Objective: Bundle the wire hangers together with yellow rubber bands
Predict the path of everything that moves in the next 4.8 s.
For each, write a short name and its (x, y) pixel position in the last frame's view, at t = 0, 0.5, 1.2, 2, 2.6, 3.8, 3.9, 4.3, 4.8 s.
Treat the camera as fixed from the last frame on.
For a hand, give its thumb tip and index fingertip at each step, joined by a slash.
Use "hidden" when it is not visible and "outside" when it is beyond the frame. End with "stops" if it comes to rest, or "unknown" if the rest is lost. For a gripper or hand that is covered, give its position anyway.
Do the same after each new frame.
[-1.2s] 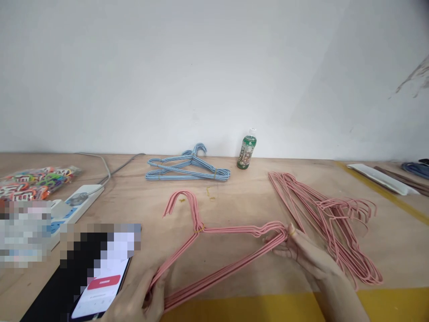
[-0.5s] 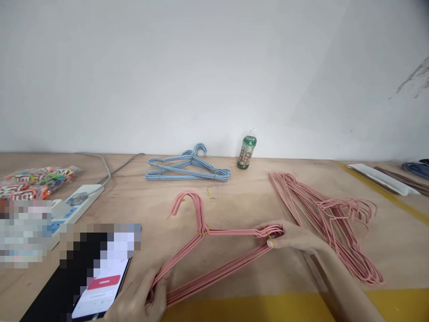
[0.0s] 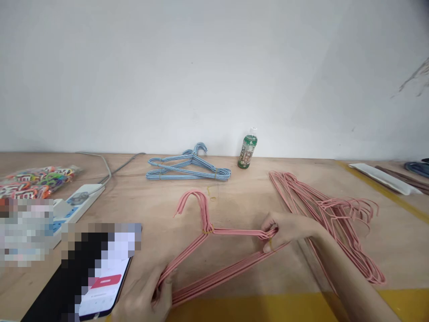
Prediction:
small banded bundle of pink wire hangers: (216, 252) (213, 243) (213, 248) (213, 249) (213, 251) stops
left hand: (162, 272)/(163, 266) (163, 266)/(163, 260) (170, 264)/(166, 257) (173, 263)/(172, 260) (180, 257)/(178, 256) (209, 229)/(209, 232) (209, 229)/(209, 235) (207, 233)/(208, 234) (209, 229)/(208, 234)
right hand: (266, 252)/(271, 250) (274, 222)/(260, 206) (256, 234)/(258, 242) (250, 229)/(250, 234) (266, 239)/(255, 236) (226, 233)/(220, 236) (225, 234)/(221, 237) (225, 234)/(219, 227) (289, 255)/(275, 233)

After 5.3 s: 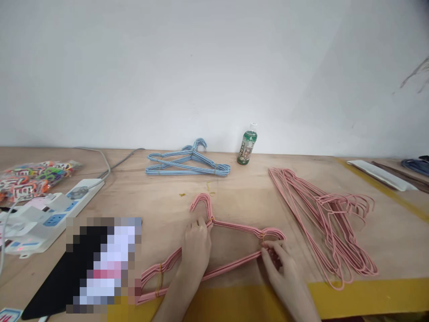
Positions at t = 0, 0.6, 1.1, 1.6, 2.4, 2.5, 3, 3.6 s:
small banded bundle of pink wire hangers: (214, 246) (211, 239) (218, 243) (218, 243) (218, 244) (215, 231) (193, 155) (191, 159)
left hand: (208, 224)/(203, 227) (199, 221)/(200, 222) (210, 224)/(207, 225) (206, 222)/(209, 223) (213, 219)/(216, 226) (211, 205)/(215, 212) (184, 191)/(186, 192) (191, 204)/(192, 210)
right hand: (265, 249)/(262, 247) (273, 250)/(278, 244) (286, 218)/(282, 221) (290, 222)/(268, 213) (277, 252)/(280, 254) (270, 244)/(269, 248) (221, 169)/(221, 171) (221, 161)/(223, 160)

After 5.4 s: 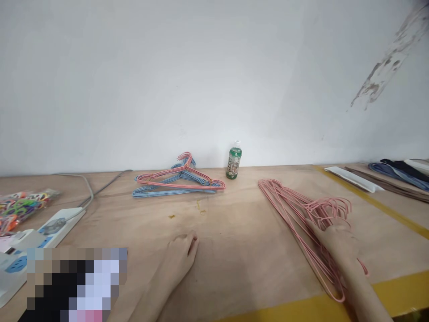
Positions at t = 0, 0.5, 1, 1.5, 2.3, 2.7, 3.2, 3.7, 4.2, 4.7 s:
large bunch of pink wire hangers: hidden (315, 224) (285, 237) (226, 261) (217, 264) (215, 268) (208, 265) (208, 259) (207, 258) (211, 262)
left hand: (194, 240)/(194, 248) (195, 240)/(195, 248) (193, 238)/(196, 241) (198, 268)/(203, 243) (201, 263)/(202, 255) (211, 261)/(204, 265) (206, 247)/(186, 254) (207, 248)/(196, 259) (207, 275)/(205, 249) (200, 261)/(209, 249)

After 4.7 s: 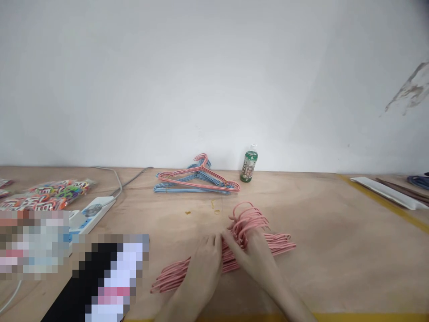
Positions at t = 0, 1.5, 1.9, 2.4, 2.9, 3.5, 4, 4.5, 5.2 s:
yellow rubber band: (216, 205) (216, 205) (215, 205) (220, 209) (233, 231) (234, 238) (223, 236) (219, 236) (234, 226)
left hand: (216, 255)/(224, 245) (206, 271)/(212, 256) (214, 205)/(212, 205) (222, 209)/(217, 213) (225, 235)/(225, 239) (226, 231)/(222, 238) (215, 219)/(214, 220) (210, 218)/(207, 206) (240, 225)/(241, 213)
right hand: (228, 231)/(235, 243) (222, 229)/(220, 225) (233, 242)/(234, 246) (232, 240)/(235, 252) (233, 236)/(234, 235) (230, 224)/(225, 219) (237, 223)/(231, 221) (245, 223)/(236, 216) (241, 247)/(240, 238)

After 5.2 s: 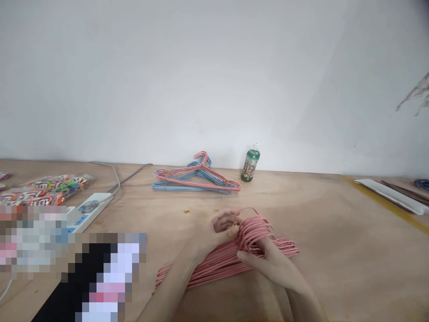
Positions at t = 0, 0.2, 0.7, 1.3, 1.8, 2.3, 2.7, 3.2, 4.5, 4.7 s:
yellow rubber band: (234, 229) (235, 229) (231, 230) (280, 242) (269, 258) (273, 261) (283, 256) (283, 235) (221, 252) (238, 260)
left hand: (240, 228)/(241, 214) (242, 238)/(242, 216) (223, 226)/(220, 218) (215, 262)/(219, 246) (215, 261)/(219, 248) (214, 262)/(220, 246) (215, 264)/(221, 246) (216, 267)/(222, 250) unknown
right hand: (240, 251)/(240, 240) (240, 251)/(241, 243) (234, 247)/(237, 240) (281, 255)/(281, 240) (273, 261)/(278, 268) (277, 262)/(273, 248) (293, 242)/(273, 234) (280, 224)/(251, 204) (238, 263)/(215, 254) (248, 285)/(229, 269)

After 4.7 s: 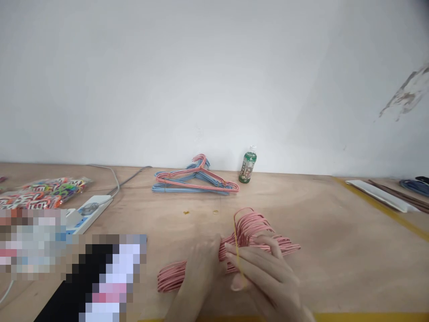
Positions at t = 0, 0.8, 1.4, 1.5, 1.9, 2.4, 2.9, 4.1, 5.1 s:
large bunch of pink wire hangers: (235, 255) (234, 254) (234, 253) (234, 253) (235, 254) (241, 258) (247, 261) (246, 257) (247, 264)
yellow rubber band: (238, 250) (248, 236) (248, 233) (248, 233) (252, 233) (255, 232) (259, 249) (250, 226) (256, 245)
left hand: (218, 258)/(220, 252) (217, 258)/(221, 253) (217, 262)/(222, 252) (217, 262)/(221, 251) (218, 262)/(222, 250) (221, 265)/(226, 250) (223, 269)/(230, 251) (223, 264)/(229, 253) (226, 268)/(231, 259)
right hand: (247, 273)/(231, 259) (278, 244)/(273, 242) (277, 219)/(274, 231) (278, 215)/(275, 231) (275, 204)/(253, 213) (278, 209)/(258, 217) (233, 234)/(242, 233) (246, 225)/(240, 219) (258, 252)/(253, 233)

